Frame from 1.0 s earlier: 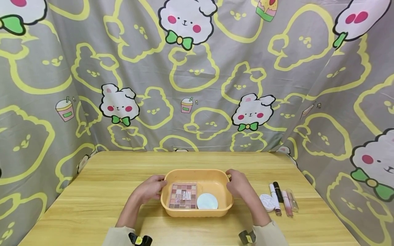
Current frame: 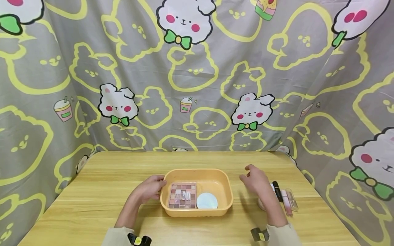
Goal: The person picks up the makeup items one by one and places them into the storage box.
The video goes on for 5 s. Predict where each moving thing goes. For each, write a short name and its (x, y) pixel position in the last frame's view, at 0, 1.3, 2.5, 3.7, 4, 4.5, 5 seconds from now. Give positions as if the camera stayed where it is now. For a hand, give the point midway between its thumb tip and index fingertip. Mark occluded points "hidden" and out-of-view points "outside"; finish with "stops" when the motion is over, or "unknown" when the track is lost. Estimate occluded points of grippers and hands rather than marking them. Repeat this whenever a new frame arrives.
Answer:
small round white compact: (262, 204) (262, 204) (259, 196) (256, 190) (252, 182) (246, 179) (234, 173)
right hand: (244, 173) (264, 196) (259, 194) (257, 189) (253, 184) (247, 180) (233, 173)

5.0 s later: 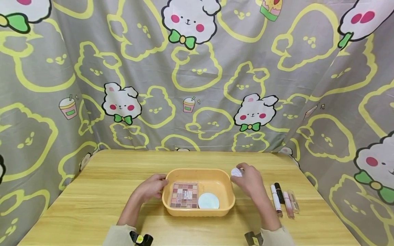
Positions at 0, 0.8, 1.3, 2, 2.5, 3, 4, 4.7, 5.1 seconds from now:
small round white compact: (237, 174) (212, 174) (208, 177) (205, 183) stops
right hand: (236, 174) (211, 175) (206, 180) (204, 187) (203, 187) (204, 187) (209, 177) (228, 169) (238, 171)

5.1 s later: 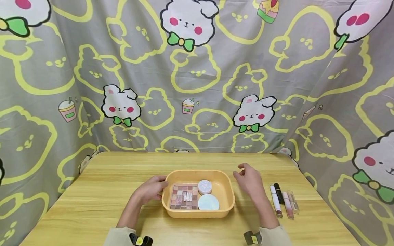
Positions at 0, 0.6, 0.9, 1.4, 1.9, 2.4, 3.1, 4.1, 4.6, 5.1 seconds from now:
white makeup tube with brown end: (276, 201) (276, 201) (276, 201) (276, 201) (276, 201) (276, 201) (276, 203) (271, 199) stops
right hand: (238, 171) (257, 175) (262, 176) (268, 180) (273, 186) (275, 191) (274, 192) (270, 193) stops

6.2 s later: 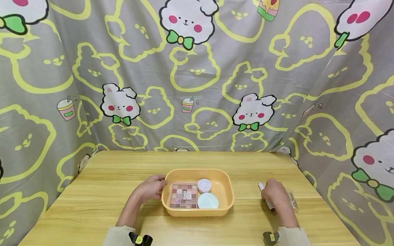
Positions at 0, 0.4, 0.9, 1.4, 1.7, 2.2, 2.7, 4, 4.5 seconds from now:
white makeup tube with brown end: (267, 197) (267, 197) (267, 197) (267, 197) (267, 196) (267, 195) (267, 194) (265, 190) (263, 188)

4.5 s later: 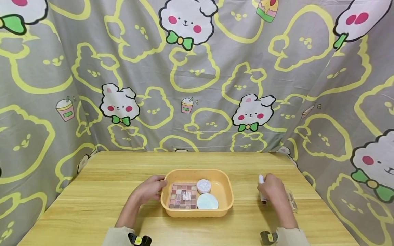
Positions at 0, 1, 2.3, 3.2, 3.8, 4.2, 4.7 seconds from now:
white makeup tube with brown end: (262, 189) (254, 184) (235, 182) (229, 180) (220, 183) (218, 184) (217, 186)
right hand: (265, 187) (255, 180) (237, 177) (229, 175) (219, 179) (217, 180) (215, 182)

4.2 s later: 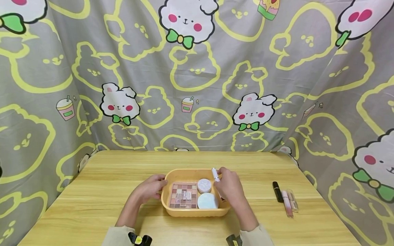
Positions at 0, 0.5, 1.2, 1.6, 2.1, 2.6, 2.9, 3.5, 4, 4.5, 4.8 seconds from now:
white makeup tube with brown end: (219, 184) (217, 186) (216, 188) (216, 190) (216, 191) stops
right hand: (217, 180) (215, 182) (215, 185) (215, 187) (216, 190) (217, 191) (217, 191) (215, 195) stops

